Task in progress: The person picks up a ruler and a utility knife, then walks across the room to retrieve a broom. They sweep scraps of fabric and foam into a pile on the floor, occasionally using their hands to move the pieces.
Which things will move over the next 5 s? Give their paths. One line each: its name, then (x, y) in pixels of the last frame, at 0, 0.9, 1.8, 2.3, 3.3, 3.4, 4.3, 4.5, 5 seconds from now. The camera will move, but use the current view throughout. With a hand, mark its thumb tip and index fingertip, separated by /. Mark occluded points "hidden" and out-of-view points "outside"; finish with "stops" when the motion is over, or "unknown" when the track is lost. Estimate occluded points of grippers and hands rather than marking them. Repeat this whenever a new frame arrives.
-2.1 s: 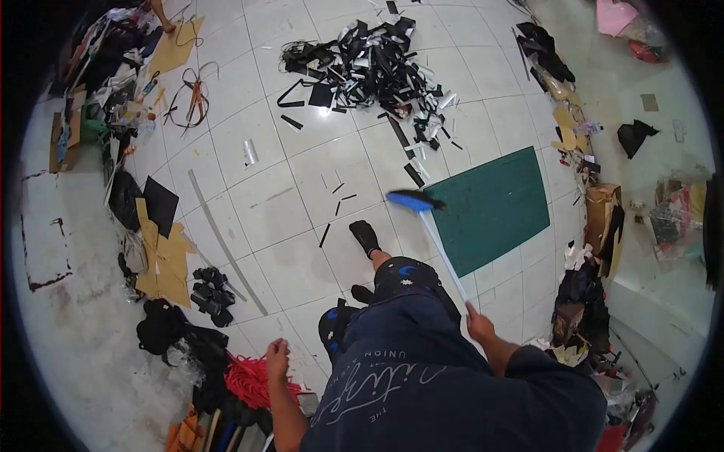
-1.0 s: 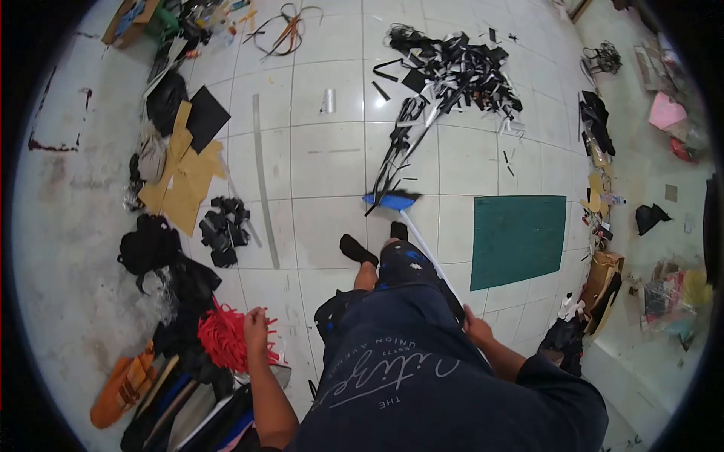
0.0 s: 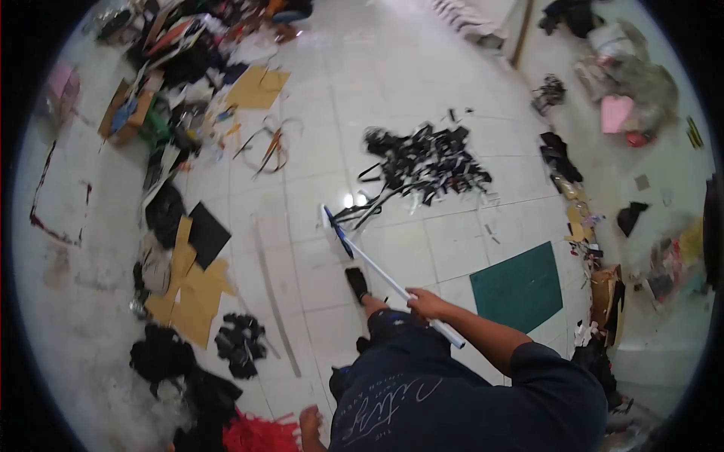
blue broom with white handle: (385, 276) (272, 185) (239, 125) (333, 88) (310, 171) (344, 159) (397, 319) (436, 252) (447, 220)
pile of black and white scraps: (430, 162) (430, 162) (430, 162) (430, 162) (430, 162) (430, 162) (430, 162) (445, 163) (447, 148)
small silver roll: (326, 216) hidden (398, 136) stops
tangle of orange and black strips: (271, 145) (271, 145) (271, 145) (327, 118) (455, 115) stops
long black strap: (364, 210) (264, 145) (249, 111) (284, 114) (289, 139) (302, 138) (429, 231) (452, 212) (457, 186)
left hand: (318, 409)/(317, 408) (268, 363)/(271, 368) (199, 311)/(203, 315) (218, 237)/(221, 246) (183, 259)/(184, 263) (183, 264)/(184, 268) (265, 236)/(261, 237) (280, 228)/(277, 228) (294, 195)/(289, 199)
right hand: (410, 302)/(407, 288) (287, 192)/(289, 187) (249, 129)/(249, 132) (342, 91)/(342, 94) (316, 187)/(319, 186) (339, 179)/(344, 177) (377, 377)/(384, 366) (427, 289)/(430, 281) (448, 266)/(450, 257)

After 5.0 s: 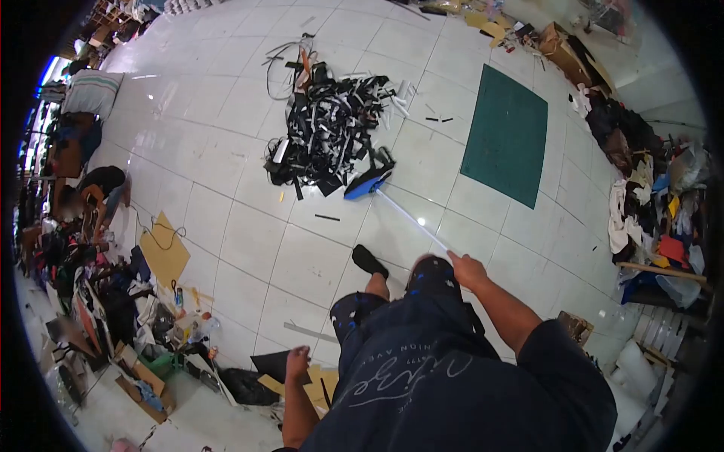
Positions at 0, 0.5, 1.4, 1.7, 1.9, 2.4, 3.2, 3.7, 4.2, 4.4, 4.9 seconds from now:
blue broom with white handle: (415, 221) (353, 107) (395, 78) (392, 61) (390, 64) (406, 53) (501, 90) (546, 134) (564, 124) (568, 118) (576, 114)
pile of black and white scraps: (329, 127) (320, 78) (349, 28) (362, 25) (362, 22) (359, 17) (317, 69) stops
tangle of orange and black strips: (294, 68) (294, 68) (304, 7) (322, 0) (281, 42) (281, 42) (281, 42) (281, 42) (281, 42) (281, 42) hidden
left hand: (307, 348)/(307, 348) (309, 333)/(311, 335) (409, 327)/(407, 328) (471, 330)/(473, 330) (477, 321)/(478, 322) (476, 249)/(471, 254) (461, 236)/(456, 241) (465, 277)/(460, 281) (456, 232)/(451, 236) (457, 253)/(454, 259) (467, 133)/(461, 139)
right hand: (458, 266)/(451, 252) (372, 118)/(370, 117) (437, 108)/(429, 102) (441, 105)/(433, 94) (439, 102)/(431, 87) (445, 67)/(435, 62) (520, 95)/(513, 95) (567, 152)/(561, 149) (589, 160)/(584, 153) (587, 154)/(584, 149) (584, 151)/(583, 151)

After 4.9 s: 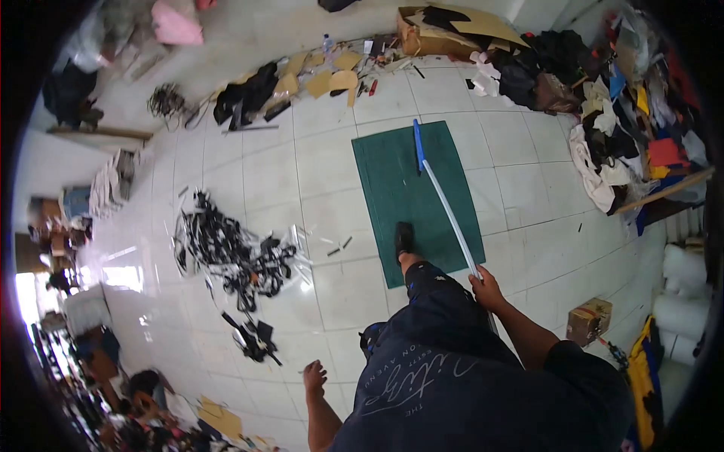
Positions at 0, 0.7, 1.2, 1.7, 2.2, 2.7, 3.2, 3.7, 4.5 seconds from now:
blue broom with white handle: (449, 211) (479, 141) (454, 144) (411, 127) (339, 126) (327, 126) (354, 220) (367, 302) (392, 381)
left hand: (318, 362)/(320, 362) (268, 184)/(268, 188) (319, 16)/(320, 17) (374, 18)/(371, 20) (422, 26)/(421, 29) (413, 29)/(410, 27) (445, 68)/(444, 69) (423, 126)/(422, 127) (434, 200)/(430, 195)
right hand: (471, 277)/(475, 264) (458, 176)/(467, 182) (401, 136)/(408, 153) (352, 92)/(352, 109) (305, 80)/(300, 94) (302, 86)/(297, 100) (314, 154)/(310, 171) (315, 241)/(314, 257) (338, 358)/(339, 366)

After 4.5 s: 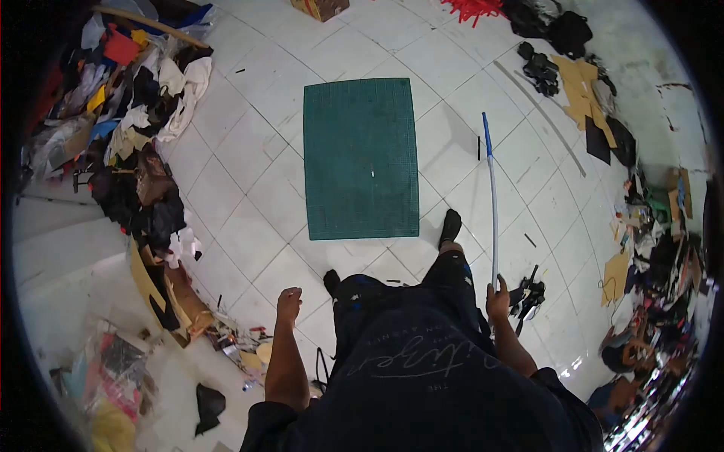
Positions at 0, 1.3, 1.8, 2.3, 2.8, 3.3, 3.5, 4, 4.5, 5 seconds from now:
blue broom with white handle: (494, 211) (524, 65) (530, 42) (495, 20) (481, 46) (464, 51) (445, 42) (441, 45) (369, 25) (295, 30)
left hand: (300, 291)/(299, 292) (410, 186)/(406, 194) (480, 142)/(473, 152) (530, 184)/(526, 194) (461, 237)/(457, 244) (424, 296)/(425, 293) (448, 290)/(448, 289) (405, 270)/(407, 271) (335, 220)/(338, 224) (254, 230)/(258, 232)
right hand: (491, 287)/(500, 278) (568, 125)/(567, 118) (574, 82)/(570, 76) (537, 53)/(532, 46) (528, 79)/(524, 70) (511, 87)/(507, 78) (495, 80)/(491, 70) (498, 86)/(494, 75) (427, 41)/(423, 34) (344, 43)/(345, 35)

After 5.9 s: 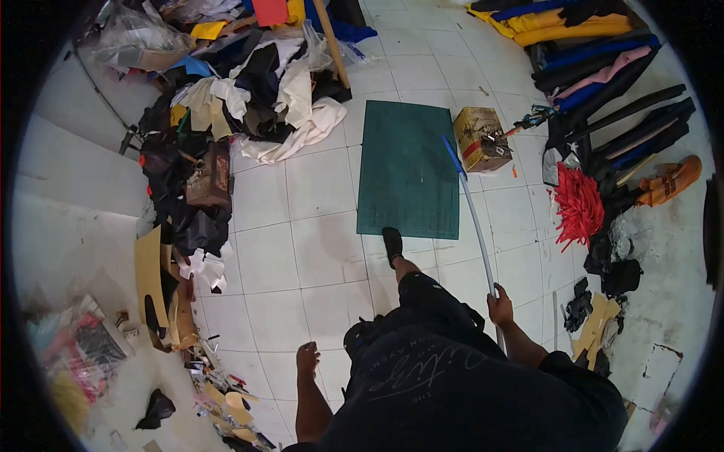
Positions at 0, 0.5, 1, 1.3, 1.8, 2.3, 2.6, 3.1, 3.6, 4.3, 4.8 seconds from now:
blue broom with white handle: (477, 232) (478, 193) (481, 195) (489, 191) (493, 205) (508, 186) (510, 174) (487, 146) (449, 142) (453, 285) (461, 238)
left hand: (314, 344)/(314, 344) (311, 270)/(310, 272) (322, 307)/(323, 312) (338, 293)/(338, 297) (340, 301)/(339, 306) (383, 226)/(380, 231) (428, 228)/(422, 230) (386, 282)/(383, 287) (413, 288)/(409, 292) (559, 249)/(559, 247) (574, 273)/(571, 270)
right hand: (491, 295)/(498, 284) (494, 264)/(500, 253) (502, 267)/(508, 254) (513, 259)/(517, 247) (518, 267)/(521, 256) (541, 249)/(543, 240) (550, 228)/(549, 218) (542, 204)/(540, 192) (511, 158)/(504, 151) (467, 244)/(463, 247) (473, 189)/(464, 193)

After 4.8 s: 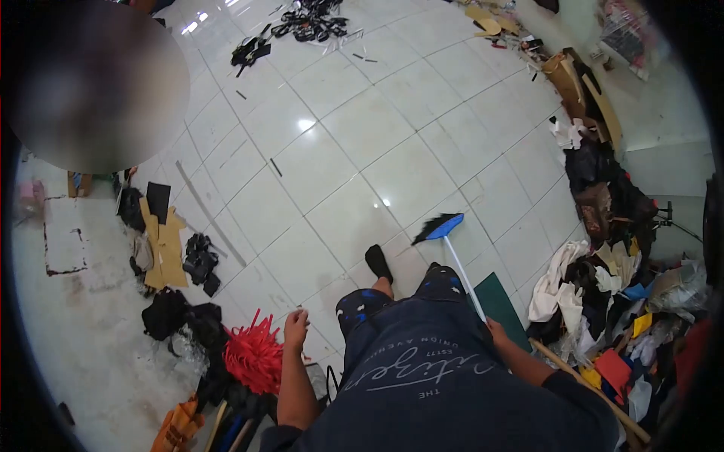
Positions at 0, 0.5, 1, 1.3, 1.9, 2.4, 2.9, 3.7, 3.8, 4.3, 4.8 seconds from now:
blue broom with white handle: (463, 272) (418, 120) (495, 162) (463, 99) (414, 22) outside outside outside outside outside outside
pile of black and white scraps: (309, 19) (309, 19) (309, 19) (309, 19) (309, 19) outside outside outside outside outside outside
left hand: (306, 312)/(305, 312) (311, 322)/(312, 323) (367, 186)/(361, 192) (355, 191)/(351, 201) (284, 49)/(284, 57) (333, 67)/(335, 77) (382, 55)/(385, 64) (415, 31)/(418, 38) (409, 18)/(412, 26) (413, 14)/(418, 22) (393, 20)/(395, 28)
right hand: (485, 320)/(484, 312) (432, 147)/(433, 146) (528, 205)/(527, 203) (495, 131)/(495, 131) (444, 36)/(447, 40) outside outside outside outside outside outside

